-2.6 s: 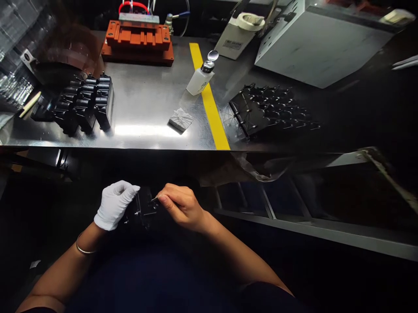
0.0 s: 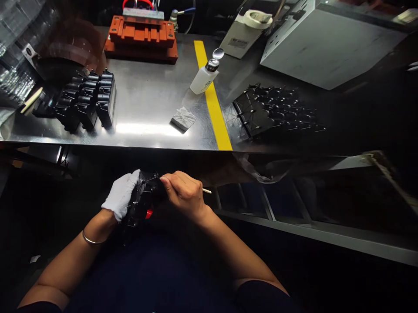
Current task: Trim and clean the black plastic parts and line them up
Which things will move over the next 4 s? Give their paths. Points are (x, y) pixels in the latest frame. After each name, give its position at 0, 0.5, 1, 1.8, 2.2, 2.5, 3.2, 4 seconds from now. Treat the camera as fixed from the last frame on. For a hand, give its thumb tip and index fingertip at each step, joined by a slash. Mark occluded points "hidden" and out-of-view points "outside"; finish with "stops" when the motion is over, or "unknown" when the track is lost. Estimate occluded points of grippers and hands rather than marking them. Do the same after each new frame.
black plastic part: (142, 198) (141, 199) (148, 193) (129, 106) (118, 101) stops
black plastic part: (251, 115) (251, 115) (251, 115) (251, 115) (259, 102) (223, 121) (148, 161) (149, 161)
thin trimming knife: (185, 184) (179, 189) hidden hidden (292, 134) hidden hidden (209, 124)
folded gray wiping cloth: (182, 120) (182, 120) (182, 120) (182, 120) (182, 120) (182, 120) (223, 53) (170, 116)
left hand: (141, 170)/(143, 183) (139, 169)/(135, 187) (141, 177)/(137, 184) (116, 153)/(114, 150) (116, 170)/(116, 170) (159, 158)/(154, 153) (137, 145)/(157, 157) (136, 144)/(158, 156)
right hand: (163, 179)/(161, 184) (164, 187)/(161, 194) (171, 213)/(168, 214) (121, 96)/(129, 94) (250, 99)/(258, 93) unknown

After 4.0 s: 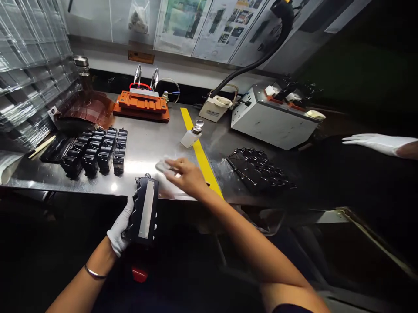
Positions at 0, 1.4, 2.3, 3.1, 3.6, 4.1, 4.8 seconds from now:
thin trimming knife: (199, 180) hidden hidden hidden hidden (184, 197) (184, 197)
folded gray wiping cloth: (165, 168) (172, 167) (172, 167) (204, 127) (166, 178) (159, 180) (159, 180)
right hand: (170, 169)/(171, 157) (194, 130)/(199, 133) (192, 131)/(197, 135) (195, 140)/(199, 131) (174, 177)/(173, 164) (158, 190)/(158, 175) (157, 187)/(158, 173)

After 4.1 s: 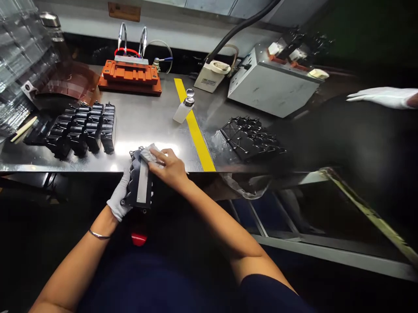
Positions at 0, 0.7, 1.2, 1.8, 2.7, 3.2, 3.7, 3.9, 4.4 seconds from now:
thin trimming knife: (176, 170) (177, 170) (191, 150) (176, 170) (178, 176) (176, 174) (178, 179) (177, 179) (177, 191)
folded gray wiping cloth: (150, 155) (151, 154) (173, 143) stops
right hand: (150, 165)/(150, 151) (150, 162)/(151, 149) (185, 144)/(182, 144) (155, 160)/(159, 165) (157, 169)/(161, 174) (156, 173)/(161, 178) (157, 174)/(160, 179) (157, 175)/(159, 180) (156, 181)/(157, 186)

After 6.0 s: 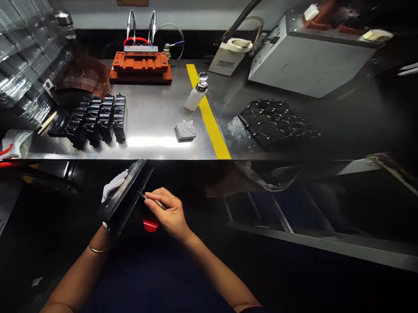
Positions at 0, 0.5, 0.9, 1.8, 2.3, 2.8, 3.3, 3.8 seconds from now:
black plastic part: (126, 197) (131, 203) (127, 181) (113, 178) (104, 177) (131, 183) (133, 183) (141, 203)
thin trimming knife: (154, 201) (166, 183) (170, 195) (156, 196) (159, 199) (167, 199) (160, 217) (171, 171)
left hand: (121, 195)/(121, 183) (123, 200)/(124, 188) (128, 181)/(131, 176) unknown
right hand: (146, 201)/(143, 196) (162, 184)/(159, 179) (149, 195)/(153, 180) (150, 193)/(146, 191) (151, 201)/(149, 197) (159, 198)/(156, 196) (154, 219)/(151, 215) (163, 173)/(162, 172)

